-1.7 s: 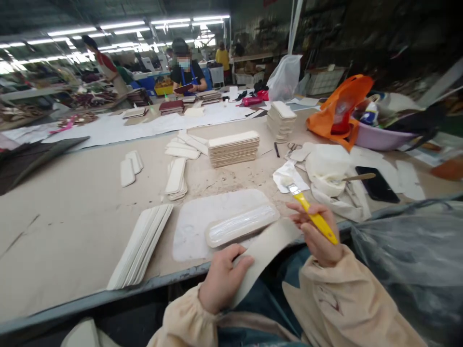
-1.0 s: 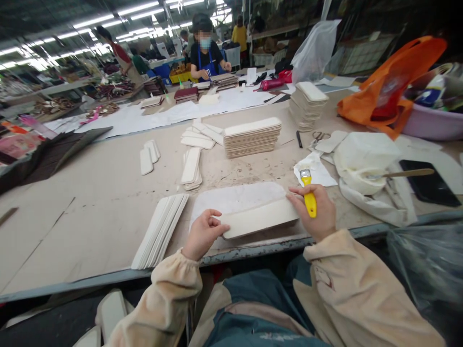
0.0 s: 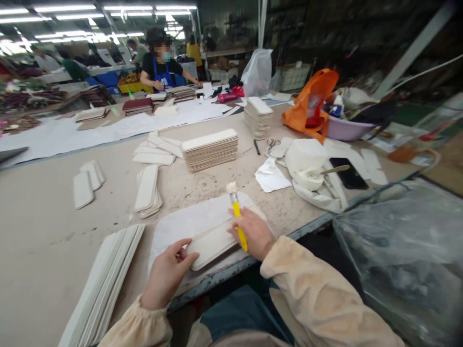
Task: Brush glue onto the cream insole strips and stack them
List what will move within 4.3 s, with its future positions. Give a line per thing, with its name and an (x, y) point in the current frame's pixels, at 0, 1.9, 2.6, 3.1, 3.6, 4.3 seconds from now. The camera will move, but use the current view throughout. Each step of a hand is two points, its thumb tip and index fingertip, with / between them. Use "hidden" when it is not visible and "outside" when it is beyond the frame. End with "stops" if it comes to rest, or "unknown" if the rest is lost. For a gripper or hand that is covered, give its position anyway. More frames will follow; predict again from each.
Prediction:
yellow-handled glue brush: (238, 216) (278, 164) (276, 170) stops
cream insole strip: (218, 239) (252, 223) (256, 222) (254, 224) (258, 218) (255, 222)
beige rounded backing board: (221, 250) (272, 219) stops
right hand: (232, 230)/(232, 229) (264, 172)/(273, 169) (261, 176)/(272, 171) stops

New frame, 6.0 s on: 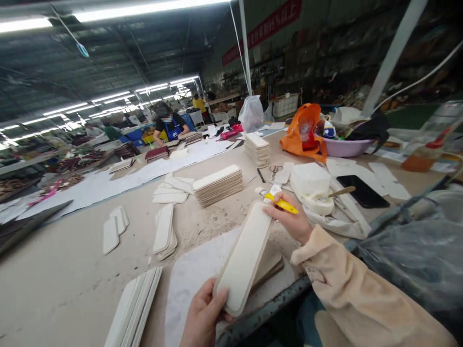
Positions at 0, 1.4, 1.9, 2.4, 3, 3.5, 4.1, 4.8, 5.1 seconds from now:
yellow-handled glue brush: (279, 202) (240, 162) (263, 181) (255, 282) (233, 278) (279, 245) (231, 293) (278, 257) (285, 250)
cream insole strip: (245, 255) (217, 176) stops
beige rounded backing board: (245, 258) (217, 180) hidden hidden hidden hidden hidden hidden hidden
left hand: (230, 287)/(232, 286) (197, 181)/(193, 181) (190, 237)/(188, 228) (221, 321)/(206, 281) (220, 318)/(195, 278) (218, 315)/(196, 278) (221, 320)/(196, 279) (219, 316)/(199, 278) (218, 315)/(199, 278)
right hand: (266, 209)/(277, 205) (236, 165)/(237, 161) (256, 183)/(260, 182) (251, 276)/(250, 280) (230, 271)/(234, 280) (274, 240)/(279, 249) (228, 286)/(233, 293) (271, 253)/(275, 259) (279, 248)/(282, 251)

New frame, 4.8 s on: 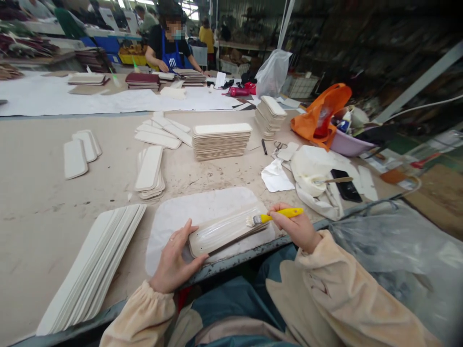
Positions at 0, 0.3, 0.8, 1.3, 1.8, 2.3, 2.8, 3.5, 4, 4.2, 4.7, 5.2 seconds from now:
yellow-handled glue brush: (275, 216) (283, 212) (265, 234) (224, 239) (280, 208) hidden hidden (285, 219) (280, 203) (275, 203) (271, 205) (249, 213)
beige rounded backing board: (227, 230) (227, 230) (227, 230) (227, 230) (227, 230) (227, 230) (227, 230) (227, 230) (227, 230) (227, 230) (227, 230) (221, 240)
cream insole strip: hidden hidden hidden hidden hidden hidden (64, 258) (248, 277) (233, 227) (232, 224) (231, 225) (223, 230)
left hand: (203, 254)/(191, 220) (203, 253)/(191, 221) (203, 253)/(191, 221) (205, 258)/(188, 221) (176, 253)/(168, 229) (82, 258)/(75, 257) (72, 251)/(63, 264) (244, 265)/(240, 263) (201, 246)/(194, 237) (198, 239)/(189, 230) (199, 238)/(192, 231) (201, 237)/(194, 231)
right hand: (270, 212)/(271, 218) (279, 209)/(278, 213) (262, 235)/(258, 235) (223, 233)/(224, 239) (284, 206)/(284, 208) unknown

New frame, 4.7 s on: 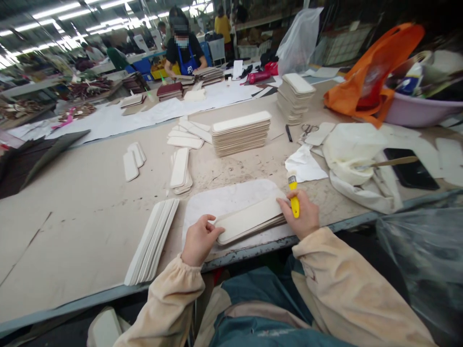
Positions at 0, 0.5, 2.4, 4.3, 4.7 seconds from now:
yellow-handled glue brush: (294, 196) (268, 205) (322, 153) (317, 144) (289, 104)
beige rounded backing board: (252, 226) (246, 229) (281, 206) (259, 192) (241, 126)
cream insole strip: (250, 217) (242, 221) (278, 206) (259, 190) (242, 123)
right hand: (279, 200)/(287, 199) (262, 217)/(262, 216) (305, 153)/(316, 155) (300, 150)/(311, 150) (276, 110)/(284, 107)

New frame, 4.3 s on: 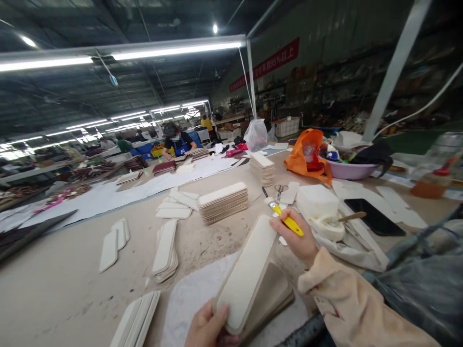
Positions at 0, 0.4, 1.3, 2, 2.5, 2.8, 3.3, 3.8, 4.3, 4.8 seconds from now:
yellow-handled glue brush: (284, 216) (257, 182) (255, 179) (284, 300) (231, 323) (239, 310) (286, 278) (232, 335) (272, 303) (295, 306)
beige rounded backing board: (247, 273) (223, 201) (221, 196) hidden hidden hidden hidden hidden hidden hidden
cream insole strip: (247, 270) (223, 198) (221, 193) stops
right hand: (272, 223)/(282, 221) (248, 186)/(254, 183) (247, 183)/(252, 181) (280, 311)/(277, 301) (226, 310)/(229, 320) (234, 300)/(239, 310) (281, 269)/(287, 277) (229, 321)/(234, 331) (265, 295)/(271, 305) (286, 310)/(286, 306)

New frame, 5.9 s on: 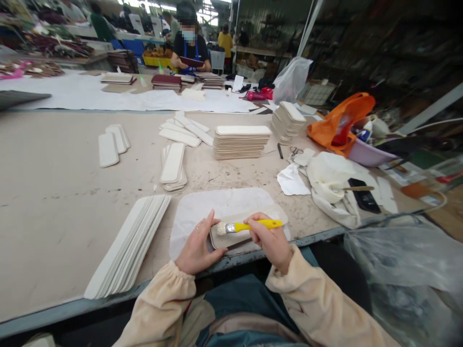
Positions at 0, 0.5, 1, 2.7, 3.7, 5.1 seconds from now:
yellow-handled glue brush: (250, 226) (298, 211) (266, 248) hidden (325, 211) (296, 207)
cream insole strip: hidden hidden hidden (129, 237) hidden (253, 224)
left hand: (223, 248)/(213, 211) (223, 245)/(214, 211) (222, 245)/(215, 212) (121, 237)/(120, 236) unknown
right hand: (250, 219)/(248, 226) (297, 205)/(295, 214) (264, 251)/(264, 253) unknown

